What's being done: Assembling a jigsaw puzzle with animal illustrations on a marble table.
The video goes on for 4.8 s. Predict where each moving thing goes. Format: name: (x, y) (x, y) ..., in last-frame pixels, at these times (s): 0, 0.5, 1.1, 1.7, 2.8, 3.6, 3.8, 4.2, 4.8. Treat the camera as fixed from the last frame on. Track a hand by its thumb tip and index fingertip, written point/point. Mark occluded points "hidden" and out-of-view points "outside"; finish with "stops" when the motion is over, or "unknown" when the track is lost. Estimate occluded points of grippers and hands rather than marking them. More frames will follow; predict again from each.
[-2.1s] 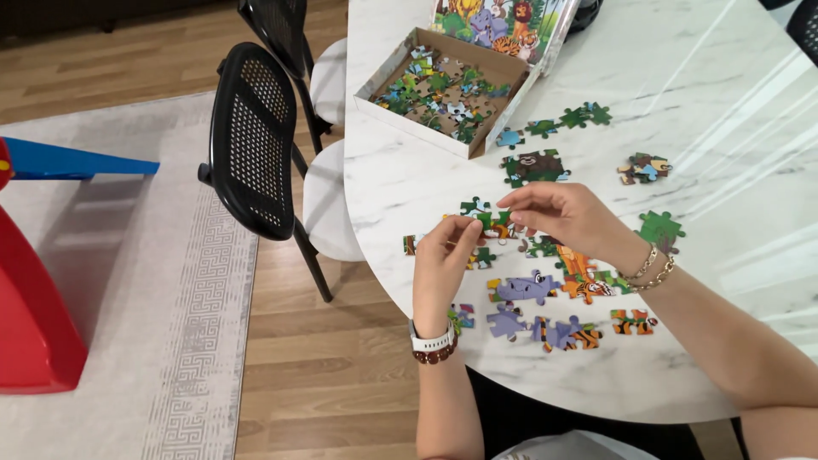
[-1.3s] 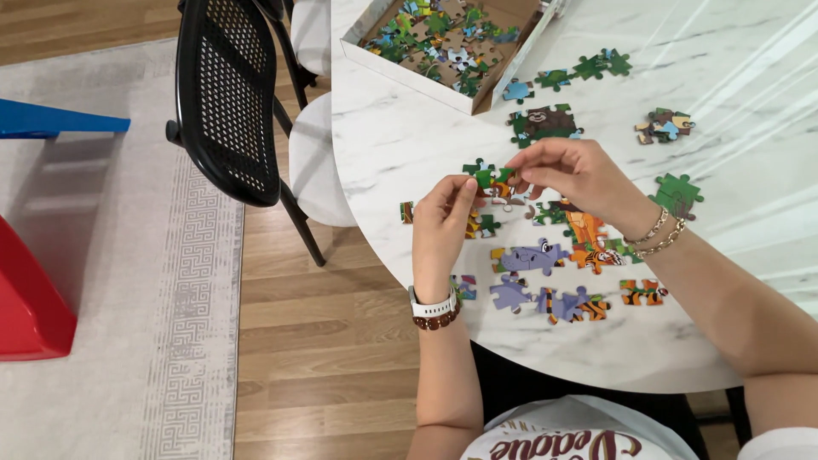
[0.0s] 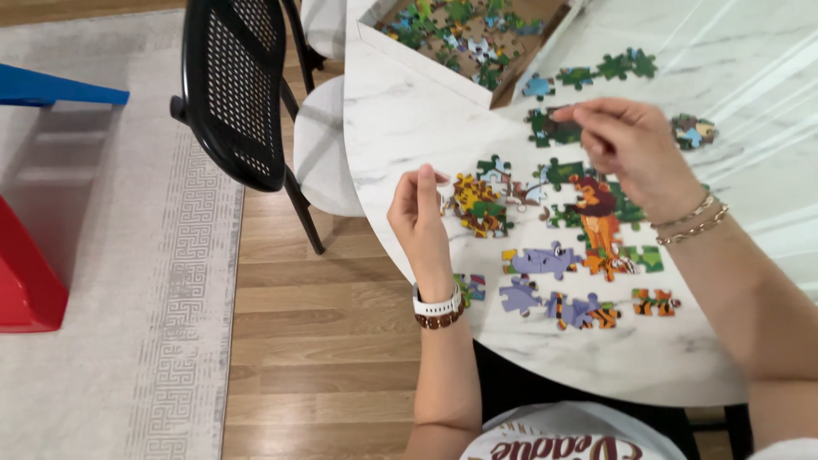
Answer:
tree branch puzzle piece: hidden hidden (473, 18) (503, 180) (520, 169) (527, 161) (529, 168) stops
left hand: (424, 170)/(444, 177) (427, 187)/(424, 229) (421, 188)/(416, 229) (467, 179)/(475, 179) (510, 226)/(506, 198) (523, 230)/(511, 193) (517, 225)/(498, 183) (519, 233)/(494, 184) (535, 243)/(508, 185)
right hand: (577, 117)/(558, 123) (473, 30)/(474, 25) (477, 7)/(477, 17) (537, 175)/(518, 170) (522, 165)/(521, 160) (516, 169)/(523, 158) (521, 186)/(517, 161) (551, 183)/(539, 160) (544, 192)/(534, 169)

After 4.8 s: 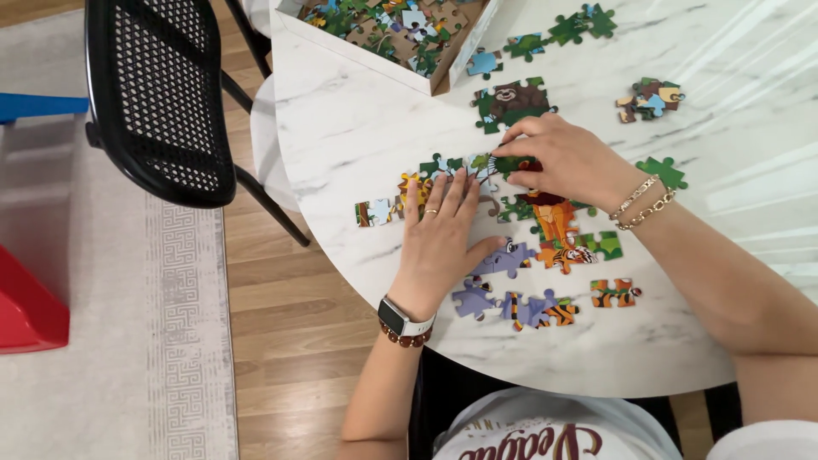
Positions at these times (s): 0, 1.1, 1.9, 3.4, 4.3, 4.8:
green and orange puzzle piece: (444, 224) (444, 224) (437, 227) (441, 238) (389, 243) (389, 243)
pile of yellow giraffe puzzle pieces: (413, 192) hidden (409, 198) (392, 203) (375, 205) (375, 205)
pale blue and brown puzzle piece: (373, 212) (373, 212) (361, 214) (367, 221) (341, 220) (341, 220)
green and brown puzzle pieces: (661, 175) (661, 175) (661, 175) (661, 175) (620, 196) (634, 198)
left hand: (504, 241)/(471, 180) (483, 233)/(434, 168) (461, 250)/(430, 186) (484, 266)/(443, 187) (494, 263)/(457, 185) (481, 252)/(448, 182)
right hand: (513, 181)/(502, 155) (484, 214)/(469, 187) (485, 215)/(467, 183) (482, 212)/(464, 186) (618, 214)/(614, 170) (617, 234)/(640, 169)

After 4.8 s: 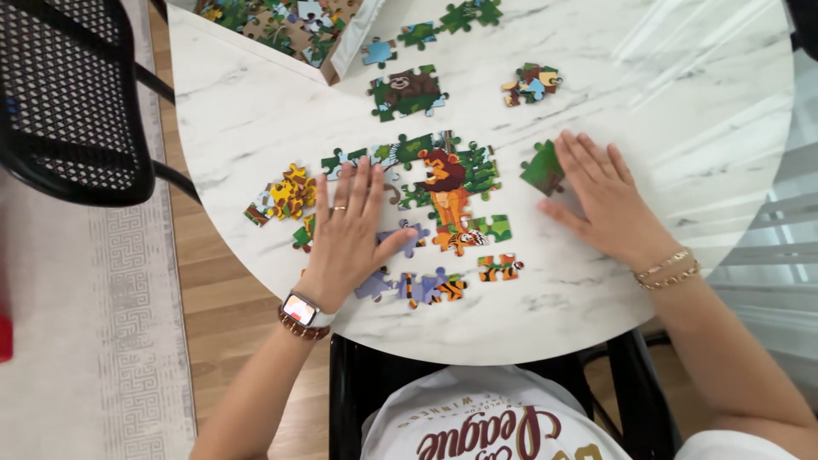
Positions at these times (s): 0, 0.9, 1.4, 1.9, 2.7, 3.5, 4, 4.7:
green and brown puzzle pieces: (546, 169) (543, 188) (543, 199) (561, 206) (612, 225) stops
purple and tiger-striped puzzle pieces: (432, 289) (432, 289) (432, 289) (432, 289) (421, 291) (436, 289) (429, 292) (445, 278)
left hand: (414, 235)/(375, 167) (421, 294)/(382, 224) (425, 294)/(394, 229) (412, 295)/(381, 234) (398, 280)/(376, 230) (437, 214)/(416, 165) (441, 212)/(419, 167) (412, 319)/(401, 275)
right hand: (543, 206)/(561, 140) (566, 227)/(550, 219) (551, 230)/(540, 177) (553, 239)/(543, 193) (528, 286)/(509, 234) (447, 221)/(440, 175) (453, 223)/(447, 175) (460, 333)/(434, 296)

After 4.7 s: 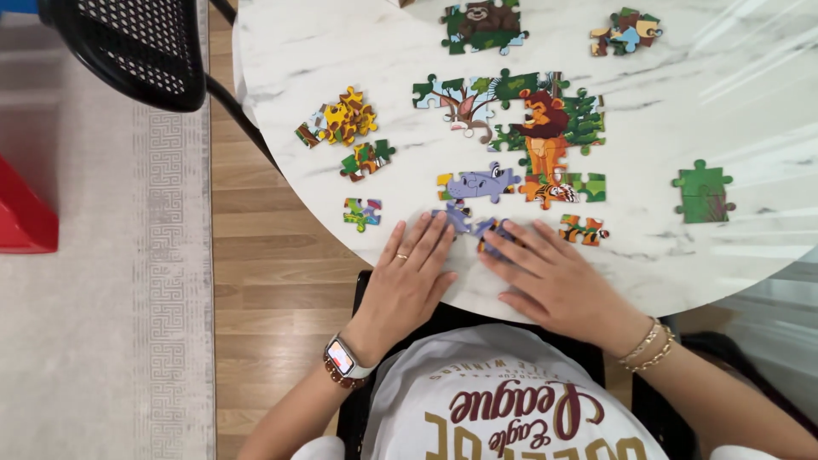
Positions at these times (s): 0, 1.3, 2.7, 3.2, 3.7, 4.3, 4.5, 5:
purple and tiger-striped puzzle pieces: (496, 236) (524, 231) stops
dark green vine puzzle piece: hidden hidden hidden hidden hidden (405, 52) (414, 70) outside
left hand: (452, 275)/(448, 227) (477, 277)/(426, 211) (475, 159)/(383, 73) (399, 90)/(353, 44) (400, 88)/(368, 44) (395, 81)/(395, 77) (401, 82)/(403, 85) (407, 86)/(409, 71)
right hand: (502, 295)/(481, 253) (550, 252)/(545, 225) (489, 106)/(475, 54) outside outside (448, 47)/(442, 43) (457, 59)/(451, 52) outside

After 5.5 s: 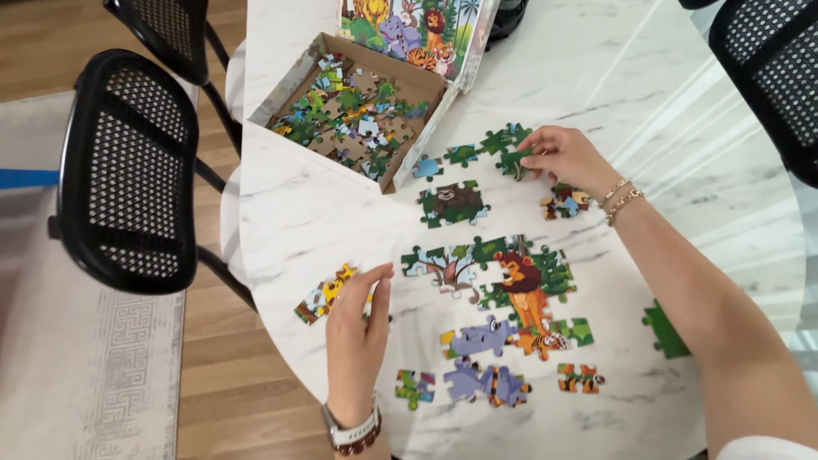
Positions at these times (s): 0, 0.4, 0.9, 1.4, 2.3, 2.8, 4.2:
dark green vine puzzle piece: (514, 164) (507, 168) (534, 132) (515, 143) (515, 143) (515, 143) hidden
tiger face puzzle piece: hidden hidden hidden hidden hidden (343, 130) (549, 367)
left hand: (386, 280)/(385, 269) (383, 288)/(386, 274) (383, 291)/(386, 276) (390, 291)/(389, 275) (389, 295)/(386, 282) (381, 296)/(381, 280) (424, 337)/(424, 323)
right hand: (525, 162)/(522, 154) (521, 161)/(516, 157) (552, 131)/(550, 125) (550, 105)/(545, 102) (352, 158)/(364, 135) (335, 143)/(335, 134) (574, 360)/(566, 340)

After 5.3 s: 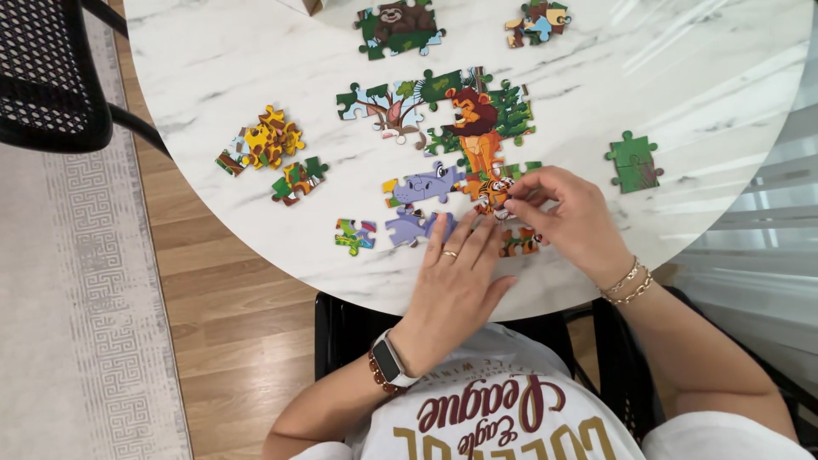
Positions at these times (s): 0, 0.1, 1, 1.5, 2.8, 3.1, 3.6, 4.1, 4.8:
tiger face puzzle piece: (496, 199) (494, 199) (499, 210) (486, 216) (486, 216) (486, 216) (486, 216) hidden hidden
tiger tail puzzle piece: (519, 241) (519, 241) (519, 241) (510, 249) (516, 232) (517, 228) (488, 235) (464, 233) (458, 221)
left hand: (511, 278)/(496, 229) (508, 278)/(492, 227) (508, 273)/(489, 217) (456, 251)/(478, 210) (459, 273)/(458, 245) (456, 270)/(454, 242) (482, 267)/(470, 209) (463, 263)/(449, 215) (484, 318)/(460, 247)
right hand: (509, 205)/(514, 195) (510, 207)/(516, 196) (526, 235)/(505, 210) (528, 265)/(533, 231) (548, 231)/(538, 217) (549, 230)/(539, 213) (517, 231)/(508, 213) (496, 219)/(489, 203) (489, 215)/(485, 199)

